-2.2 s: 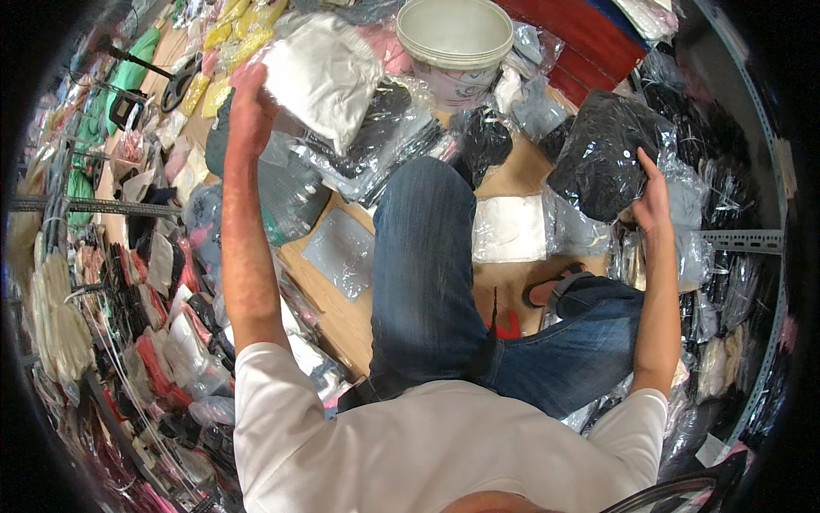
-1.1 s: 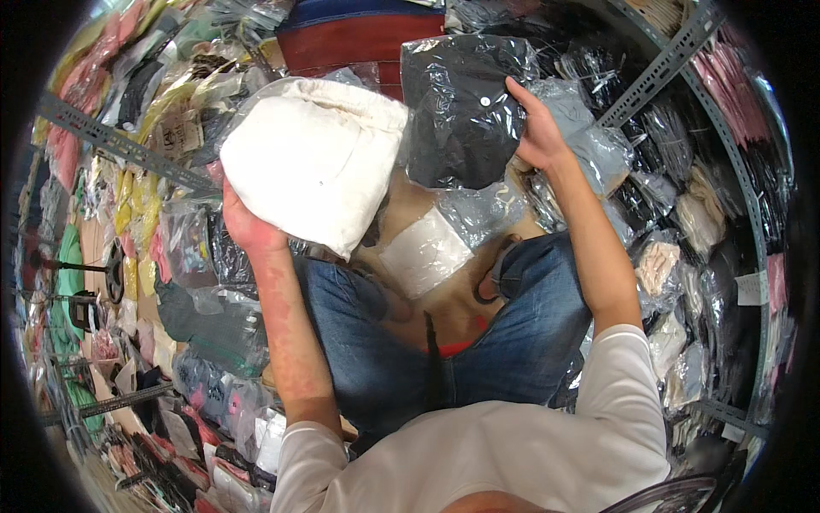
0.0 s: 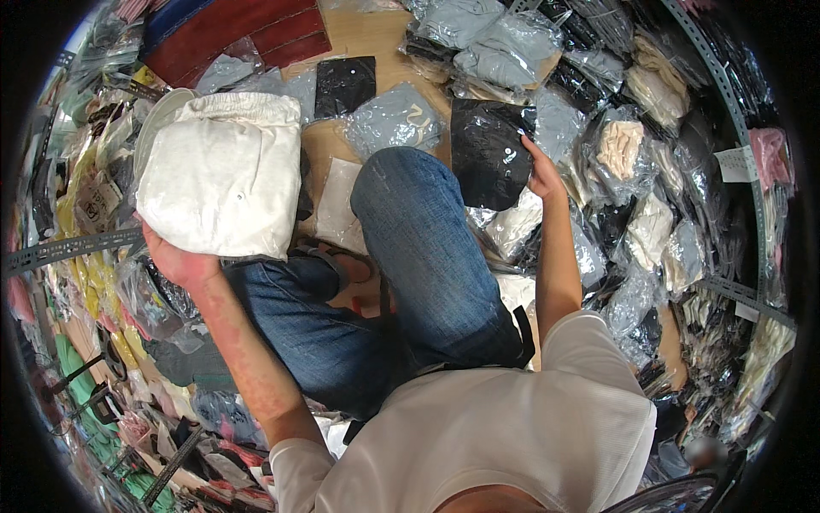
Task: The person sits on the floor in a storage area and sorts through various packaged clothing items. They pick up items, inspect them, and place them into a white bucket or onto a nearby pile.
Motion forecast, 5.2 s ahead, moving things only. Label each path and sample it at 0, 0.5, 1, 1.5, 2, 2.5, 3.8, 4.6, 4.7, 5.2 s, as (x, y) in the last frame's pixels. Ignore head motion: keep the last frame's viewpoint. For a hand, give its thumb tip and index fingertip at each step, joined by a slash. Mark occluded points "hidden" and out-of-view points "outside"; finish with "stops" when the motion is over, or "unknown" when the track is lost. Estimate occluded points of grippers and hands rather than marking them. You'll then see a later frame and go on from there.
bagged white garment: (220, 176) (216, 180) (265, 81) (290, 121) (298, 129) (293, 134) (297, 143) (375, 187) (360, 207) (360, 207)
bagged black garment: (491, 151) hidden hidden hidden hidden hidden hidden hidden hidden (467, 144)
left hand: (142, 217)/(157, 181) (136, 238)/(140, 195) (157, 174)/(159, 119) (182, 170)/(197, 134) (240, 158)/(234, 135) (242, 158)/(238, 142) (243, 160)/(233, 148) (238, 175)/(230, 164) (234, 181)/(227, 170) (251, 200)/(239, 192)
right hand: (523, 137)/(507, 139) (488, 45)/(472, 47) (318, 35)/(300, 65) (314, 64)/(304, 61) (312, 93)/(310, 78) (307, 92)/(302, 79) (313, 99)/(315, 94) (338, 187)/(321, 188) (326, 196)/(308, 193) (333, 177)/(332, 171)

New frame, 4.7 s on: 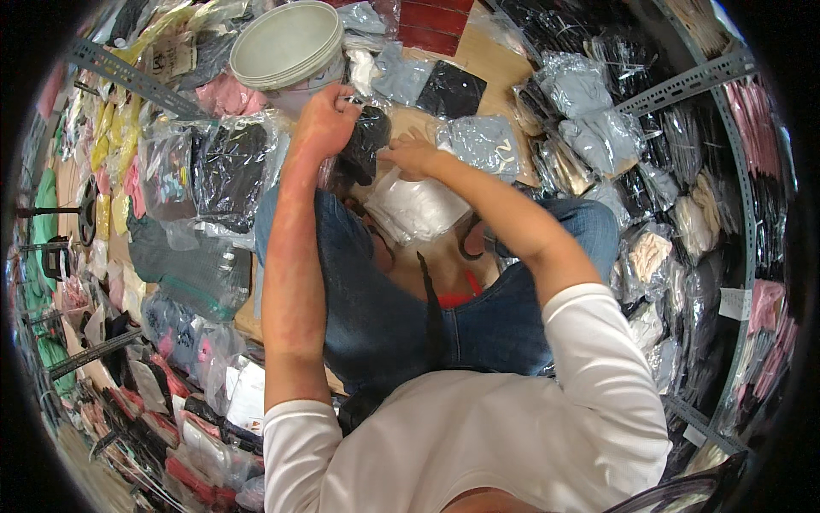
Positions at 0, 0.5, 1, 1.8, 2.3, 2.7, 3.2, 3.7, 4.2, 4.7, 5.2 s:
bagged folded white garment: (361, 71) (361, 71) (361, 71) (356, 63) (413, 16) (466, 17) (469, 52) (470, 59) (442, 49) (446, 128) (418, 197)
left hand: (352, 107)/(347, 94) (362, 133)/(348, 120) (346, 86)/(334, 79) (341, 77)/(327, 77) (370, 62)/(343, 60) (416, 33)/(405, 18) (412, 59)/(409, 46) (358, 26)/(402, 29) (395, 44)/(408, 30) (394, 136)/(369, 107) (399, 172)/(372, 166)
right hand: (402, 173)/(385, 162) (405, 163)/(405, 157) (365, 97)/(359, 92) (365, 81)/(374, 76) (458, 10)/(447, 8) (545, 36)/(525, 26) (540, 64)/(530, 45) (570, 90)/(561, 94) (549, 47)/(524, 43) (490, 110)/(482, 97) (459, 144)/(464, 118)

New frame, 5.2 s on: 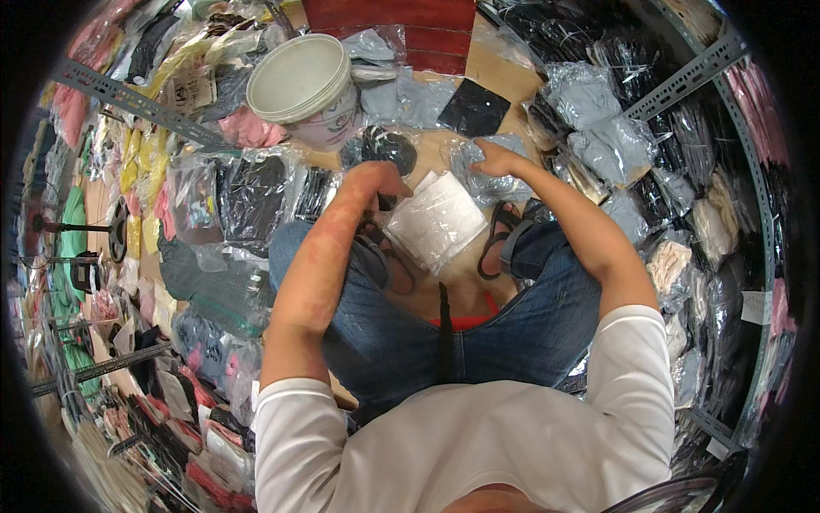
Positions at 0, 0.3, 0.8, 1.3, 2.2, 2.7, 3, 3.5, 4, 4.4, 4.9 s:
bagged white shorts with elastic waistband: (375, 73) (375, 73) (375, 73) (356, 73) (429, 40) (432, 100) (415, 73) (448, 60) (465, 106) (464, 97) (487, 138)
left hand: (409, 197)/(385, 192) (410, 173)/(391, 159) (353, 120)/(332, 107) (362, 134)/(344, 121) (390, 89)/(341, 48) (413, 86)/(410, 77) (392, 77)/(395, 63) (313, 64)/(379, 49) (438, 105)/(436, 86) (418, 91)/(409, 84) (384, 144)/(374, 121)
right hand: (469, 165)/(473, 138) (467, 172)/(462, 150) (421, 124)/(419, 116) (362, 84)/(359, 70) outside/(473, 4) (494, 83)/(523, 67) (456, 96)/(441, 109) (512, 64)/(523, 41) (514, 76)/(510, 67) (526, 62)/(527, 47) (493, 108)/(485, 92)

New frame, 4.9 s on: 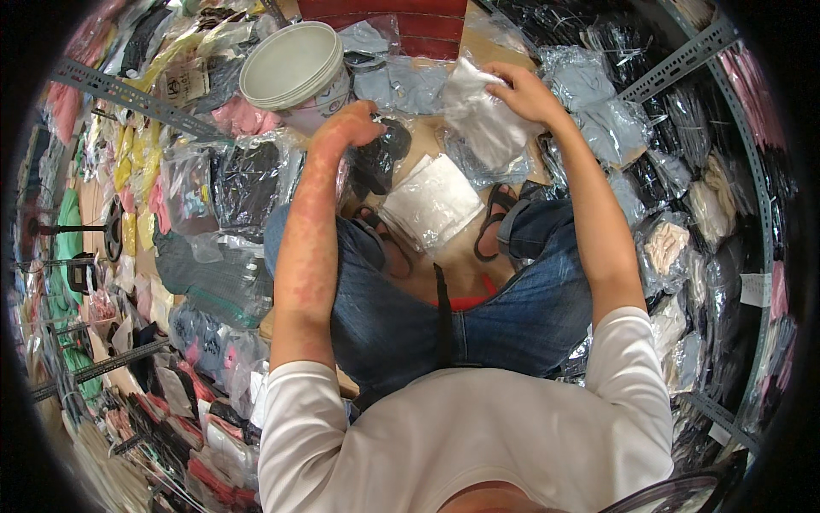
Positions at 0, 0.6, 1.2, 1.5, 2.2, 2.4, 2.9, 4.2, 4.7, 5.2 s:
bagged white shorts with elastic waistband: (484, 115) (435, 199) stops
left hand: (381, 125)/(371, 104) (360, 111)/(347, 92) (351, 108)/(338, 90) (358, 111)/(346, 93) (381, 121)/(369, 104) (389, 125)/(379, 106) (384, 120)/(374, 102) (394, 113)/(386, 99) (392, 49)/(389, 50) (402, 56)/(398, 54)
right hand: (490, 89)/(482, 74) (479, 150)/(472, 131) unknown

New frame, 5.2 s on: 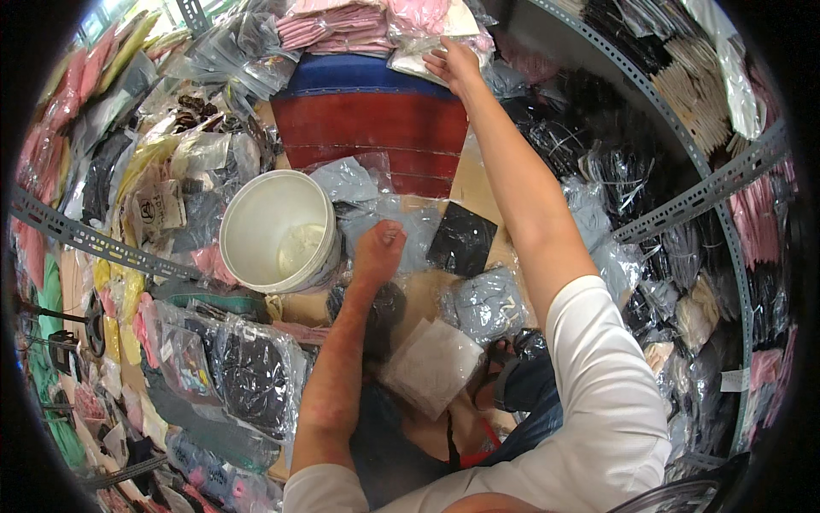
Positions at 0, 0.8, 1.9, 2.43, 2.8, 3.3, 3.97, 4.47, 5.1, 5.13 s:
bagged pink garment: (418, 17) (417, 2) outside outside outside outside stops
bagged cream garment: (461, 18) (461, 18) (461, 18) (461, 18) (461, 18) (430, 5) outside outside outside outside
left hand: (403, 234)/(397, 229) (396, 213)/(393, 208) (390, 208)/(386, 202) (390, 211)/(387, 205) (395, 210)/(392, 203) (398, 209)/(394, 202) (397, 211)/(394, 206) stops
right hand: (443, 37)/(442, 43) (436, 6)/(443, 10) outside (334, 3)/outside outside (450, 15)/(442, 29) outside outside outside (434, 0)/(436, 7)

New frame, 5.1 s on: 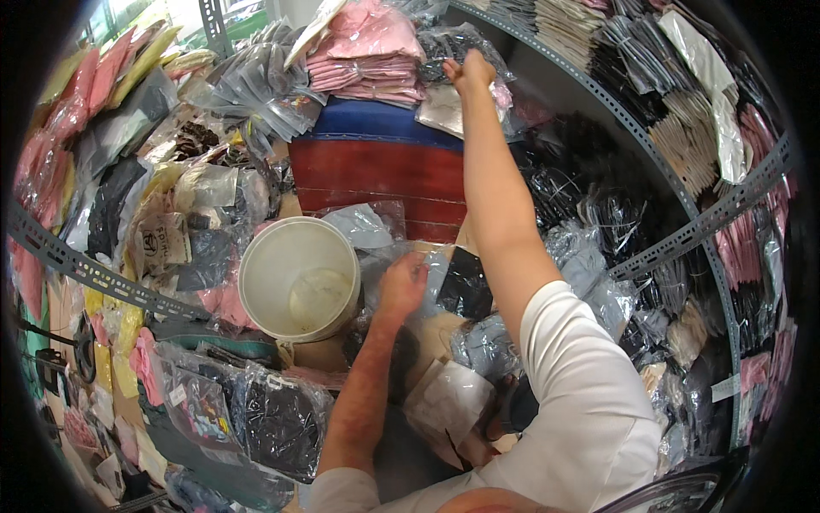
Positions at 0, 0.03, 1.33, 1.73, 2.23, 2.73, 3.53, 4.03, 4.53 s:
bagged dark gray garment: (455, 51) (459, 46) outside outside outside outside hidden hidden hidden
bundle of bagged off-white and pink garments: (494, 73) (494, 73) (494, 73) (494, 73) (478, 67) (487, 82) (455, 283) (474, 328) hidden
flat bagged white garment: (443, 112) (443, 112) (443, 112) (443, 112) (464, 115) (461, 135) (467, 328) (536, 328) (513, 373)
left hand: (427, 264)/(423, 255) (428, 263)/(423, 254) (430, 263)/(427, 253) (432, 263)/(428, 254) (443, 271)/(438, 263) (436, 275)/(432, 268) (418, 327)/(410, 309) (443, 333)/(431, 313) (416, 338)/(467, 317)
right hand: (458, 42)/(457, 45) (465, 49)/(464, 55) outside (431, 16)/(437, 20) (484, 83)/(524, 110) (500, 114)/(511, 113) (478, 338)/(496, 330) (555, 281)/(549, 275) (577, 344)/(568, 316)

